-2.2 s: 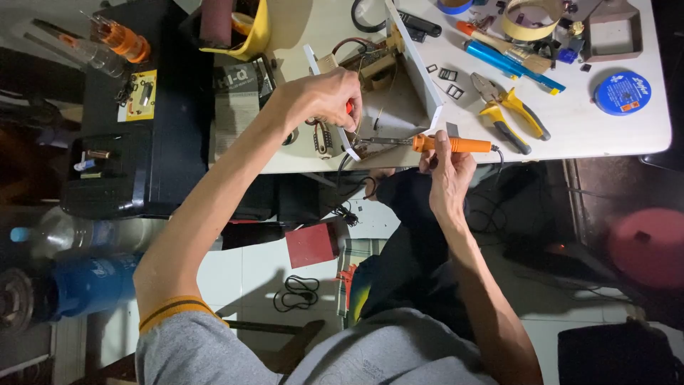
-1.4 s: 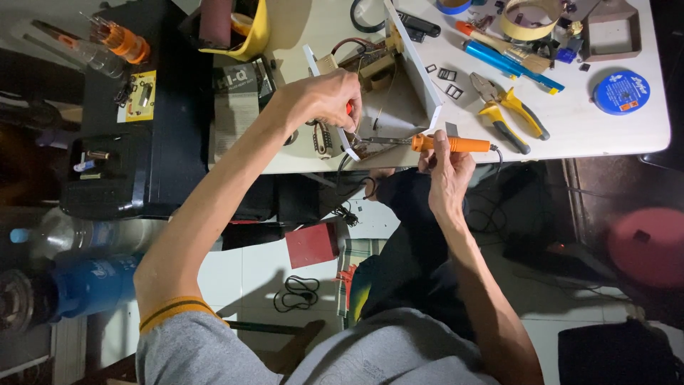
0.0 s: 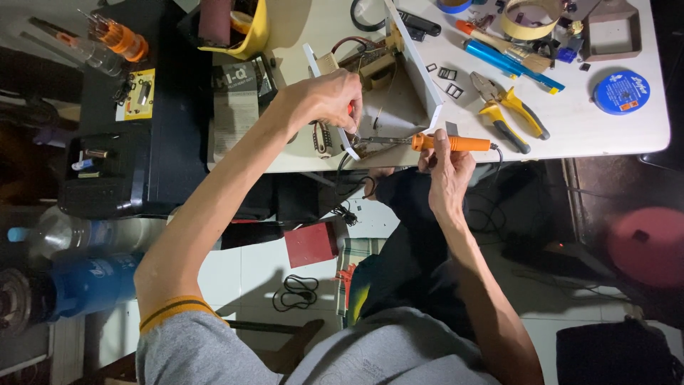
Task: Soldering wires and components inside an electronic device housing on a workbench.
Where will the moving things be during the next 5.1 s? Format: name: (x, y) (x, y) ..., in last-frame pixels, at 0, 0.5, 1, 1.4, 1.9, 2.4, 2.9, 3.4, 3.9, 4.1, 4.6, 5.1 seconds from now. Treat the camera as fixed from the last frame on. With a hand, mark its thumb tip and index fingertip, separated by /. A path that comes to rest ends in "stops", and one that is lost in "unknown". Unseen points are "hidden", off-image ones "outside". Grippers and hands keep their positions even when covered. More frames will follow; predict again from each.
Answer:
orange soldering iron: (429, 142) (429, 143) (428, 142) (428, 142) (429, 143) (429, 143) (428, 143) (429, 143) (427, 144) (427, 145) (411, 191) (402, 191)
right hand: (442, 131)/(427, 150) (442, 132)/(427, 147) (441, 133)/(428, 141) (440, 132)/(428, 145) (442, 133)/(430, 147) (439, 133)/(428, 141) (438, 131)/(428, 139) (441, 133)/(429, 141) (438, 134)/(427, 141) (438, 135)/(427, 142) (405, 198)/(413, 185) (399, 204)/(402, 190)

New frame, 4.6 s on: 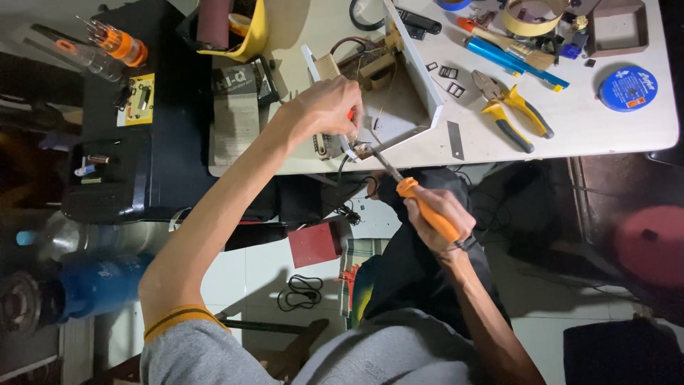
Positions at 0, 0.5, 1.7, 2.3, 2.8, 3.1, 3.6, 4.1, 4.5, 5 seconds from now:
orange soldering iron: (411, 192) (402, 193) (398, 190) (397, 190) (399, 189) (400, 188) stops
right hand: (406, 200)/(414, 186) (400, 205)/(402, 192) (396, 203)/(397, 188) (396, 203)/(397, 188) (395, 203)/(398, 189) (395, 200)/(400, 187) (395, 198)/(400, 187) (402, 195)/(407, 183) stops

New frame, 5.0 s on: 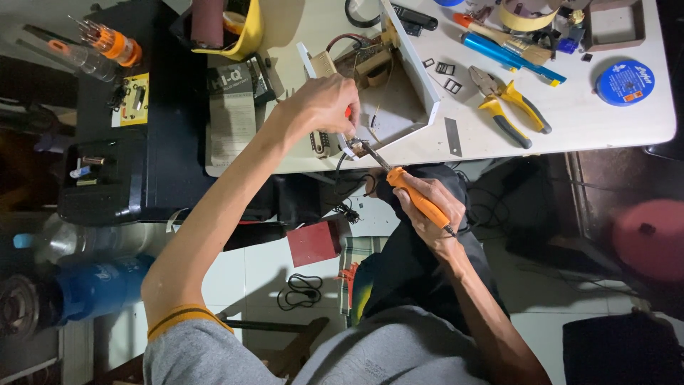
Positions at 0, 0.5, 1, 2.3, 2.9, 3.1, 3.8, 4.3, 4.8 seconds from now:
orange soldering iron: (402, 182) (405, 180) (403, 181) (406, 181) (423, 128) (409, 135) (432, 135) (412, 182) (406, 181)
small red solder wire spool: (348, 112) (349, 113) (350, 113) (347, 107) (361, 128) (354, 130) (340, 114) (336, 113) (342, 113)
left hand: (353, 132)/(356, 127) (353, 134)/(356, 128) (353, 133)/(355, 126) (357, 124)/(356, 120) (385, 144)/(360, 140) (387, 148)/(353, 147) (360, 127)/(358, 127) (348, 124)/(343, 128) (354, 125)/(346, 130)
right hand: (399, 190)/(403, 178) (402, 186)/(408, 174) (403, 188)/(407, 176) (405, 190)/(410, 176) (387, 150)/(405, 145) (382, 153)/(393, 153) (410, 145)/(416, 138) (411, 185)/(420, 171) (403, 185)/(409, 175)

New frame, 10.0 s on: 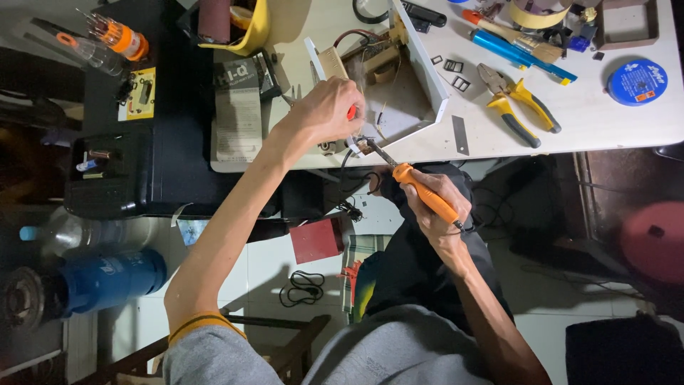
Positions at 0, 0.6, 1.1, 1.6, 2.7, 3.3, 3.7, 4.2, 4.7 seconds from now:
orange soldering iron: (408, 178) (411, 180) (410, 178) (409, 177) (409, 179) (410, 176) (418, 168) (425, 163) (418, 169)
small red solder wire spool: (353, 111) (351, 111) (352, 112) (349, 111) (328, 190) (330, 184) (329, 173) stops
left hand: (360, 116)/(356, 121) (359, 118)/(357, 122) (357, 121)/(356, 125) (357, 115)/(356, 118) (353, 172)/(345, 165) (352, 163)/(343, 155) (349, 154)/(333, 130) (349, 152)/(336, 127) (349, 154)/(339, 130)
right hand: (405, 182)/(412, 173) (408, 185)/(414, 175) (406, 184)/(413, 174) (407, 182)/(413, 171) (411, 182)/(416, 171) (413, 178)/(415, 167) (419, 169)/(420, 161) (431, 163)/(428, 156) (421, 172)/(423, 161)

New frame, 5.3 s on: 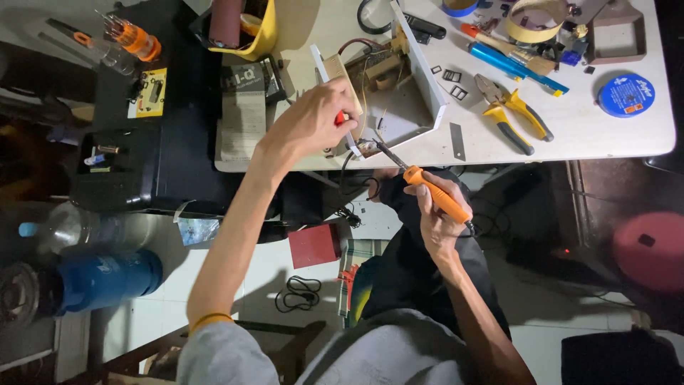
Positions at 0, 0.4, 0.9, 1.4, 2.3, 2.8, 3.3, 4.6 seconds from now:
small red solder wire spool: (341, 119) (360, 117) stops
left hand: (352, 122)/(354, 123) (357, 129)/(360, 136) (355, 127)/(357, 134) stops
right hand: (423, 180)/(428, 169) (417, 177)/(423, 166) (409, 179)/(414, 168) (416, 180)/(418, 172) (409, 183)/(412, 175) stops

